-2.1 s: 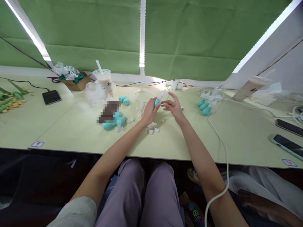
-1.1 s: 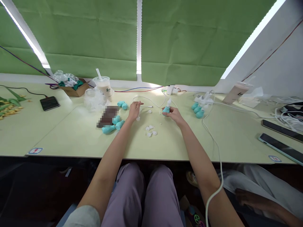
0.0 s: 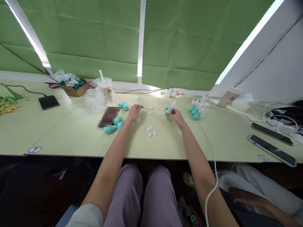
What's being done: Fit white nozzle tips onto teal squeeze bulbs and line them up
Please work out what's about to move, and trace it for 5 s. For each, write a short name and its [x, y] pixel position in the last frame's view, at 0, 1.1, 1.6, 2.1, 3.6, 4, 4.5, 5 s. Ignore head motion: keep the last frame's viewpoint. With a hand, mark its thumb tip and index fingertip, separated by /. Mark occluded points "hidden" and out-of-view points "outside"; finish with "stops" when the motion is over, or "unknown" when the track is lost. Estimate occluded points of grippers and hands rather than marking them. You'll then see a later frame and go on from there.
teal squeeze bulb with white nozzle: [169, 111] [199, 121] stops
left hand: [141, 105]/[143, 108] [140, 106]/[143, 107] [142, 107]/[143, 108] [143, 110]/[144, 110] [155, 119]/[155, 118] [152, 114]/[154, 107] [155, 116]/[156, 112] [155, 115]/[155, 113]
right hand: [166, 112]/[166, 109] [206, 115]/[218, 111] [156, 114]/[155, 113] [161, 127]/[159, 123] [160, 115]/[161, 114] [157, 114]/[157, 113] stops

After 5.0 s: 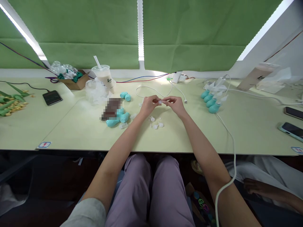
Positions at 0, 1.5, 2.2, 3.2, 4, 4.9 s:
white nozzle tip: [160, 102] [161, 107] [164, 98] [181, 105] stops
left hand: [161, 104]/[160, 103] [160, 105]/[163, 108] [161, 103]/[160, 92] [140, 100]/[138, 101] [151, 100]/[148, 99] [150, 95]/[149, 96]
right hand: [162, 101]/[162, 101] [162, 106]/[163, 104] [164, 98]/[165, 97] [177, 101]/[179, 97] [150, 115]/[149, 116] [152, 115]/[152, 116]

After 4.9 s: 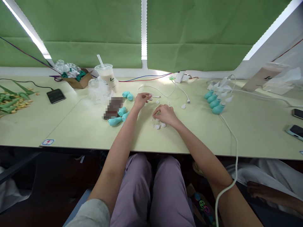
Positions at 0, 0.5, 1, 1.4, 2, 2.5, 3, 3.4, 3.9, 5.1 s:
white nozzle tip: [150, 98] [162, 101] [162, 101] [161, 101] [161, 101] [161, 100] [161, 100] [162, 99] [162, 100] [161, 103]
left hand: [152, 95]/[152, 96] [164, 99]/[164, 103] [165, 99]/[165, 104] [164, 100]/[164, 106] [165, 98]/[164, 105] [164, 97]/[164, 105] [163, 96]/[162, 106] [164, 96]/[163, 105] [165, 97]/[162, 106] [163, 103]/[162, 108]
right hand: [154, 115]/[154, 116] [164, 99]/[165, 99] [163, 99]/[164, 96] [163, 100]/[163, 98] [164, 98]/[162, 97] [166, 95]/[162, 95] [164, 98]/[162, 95] [165, 97]/[163, 95] [165, 97]/[163, 96] [162, 103]/[162, 100]

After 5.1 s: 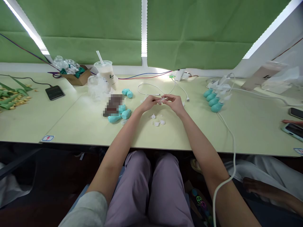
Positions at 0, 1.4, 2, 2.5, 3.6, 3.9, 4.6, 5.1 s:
teal squeeze bulb: [126, 114] [126, 114] [126, 114] [126, 114] [126, 114] [126, 114] [141, 106] [152, 99]
teal squeeze bulb: [122, 108] [122, 108] [122, 108] [122, 108] [122, 108] [122, 108] [120, 108] [126, 102]
left hand: [162, 101]/[161, 105] [161, 101]/[161, 98] [163, 101]/[165, 99] [166, 103]/[167, 102] [147, 105]/[143, 99] [131, 114]/[128, 108] [131, 106]/[134, 105] [152, 102]/[156, 96]
right hand: [161, 101]/[161, 98] [175, 99]/[175, 97] [166, 99]/[167, 98] [166, 102]/[168, 101] [167, 98]/[167, 98] [167, 98]/[167, 99] [167, 99]/[166, 99] [165, 100]/[165, 100]

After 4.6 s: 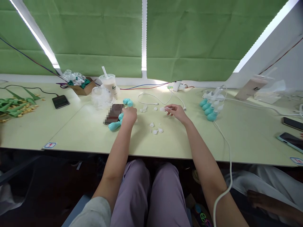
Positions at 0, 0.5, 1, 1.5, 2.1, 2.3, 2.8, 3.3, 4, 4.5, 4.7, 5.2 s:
teal squeeze bulb: [141, 114] [151, 109] [155, 110] [156, 110] [159, 111] [159, 111] [159, 111] [161, 113] [162, 110] [159, 106] [161, 109] [175, 105]
teal squeeze bulb: [121, 117] [126, 112] stops
white nozzle tip: [162, 110] [160, 110] [162, 110] [163, 109] [165, 111] [165, 111] [165, 111] [165, 113] [169, 107] [159, 96] [160, 100] [177, 96]
left hand: [132, 115]/[134, 114] [150, 111]/[155, 106] [157, 113]/[159, 108] [161, 112]/[161, 109] [161, 114]/[161, 113] [162, 114]/[161, 113] [162, 113]/[164, 110] [162, 115]/[164, 107] [164, 111]/[164, 101] [158, 100]/[159, 98] [161, 102]/[162, 98] [148, 99]/[149, 97]
right hand: [165, 109]/[164, 109] [163, 110]/[163, 109] [164, 110]/[164, 109] [164, 108]/[165, 107] [163, 111]/[162, 111] [163, 112]/[162, 111] [162, 112]/[161, 111] [162, 114]/[162, 114] [166, 109]/[167, 101] [160, 107]/[156, 103] [161, 108]/[158, 104] [172, 104]/[172, 104]

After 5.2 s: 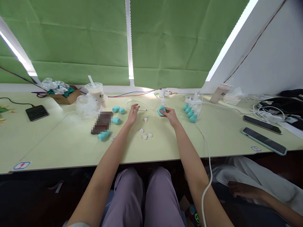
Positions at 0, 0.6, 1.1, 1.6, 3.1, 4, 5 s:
teal squeeze bulb: [162, 111] [162, 111] [166, 105] [198, 124] stops
white nozzle tip: [163, 103] [162, 103] [169, 98] [200, 116] stops
white nozzle tip: hidden hidden hidden hidden [133, 116] [144, 117] [146, 115]
left hand: [137, 106]/[138, 105] [137, 107]/[139, 107] [137, 109]/[139, 109] [138, 110]/[141, 110] [129, 113]/[132, 111] [147, 118]/[147, 118] [148, 117]/[148, 115]
right hand: [159, 111]/[159, 110] [159, 111]/[160, 110] [166, 106]/[167, 102] [195, 124]/[199, 121] [152, 120]/[144, 116] [146, 120]/[146, 119] [151, 116]/[153, 115]

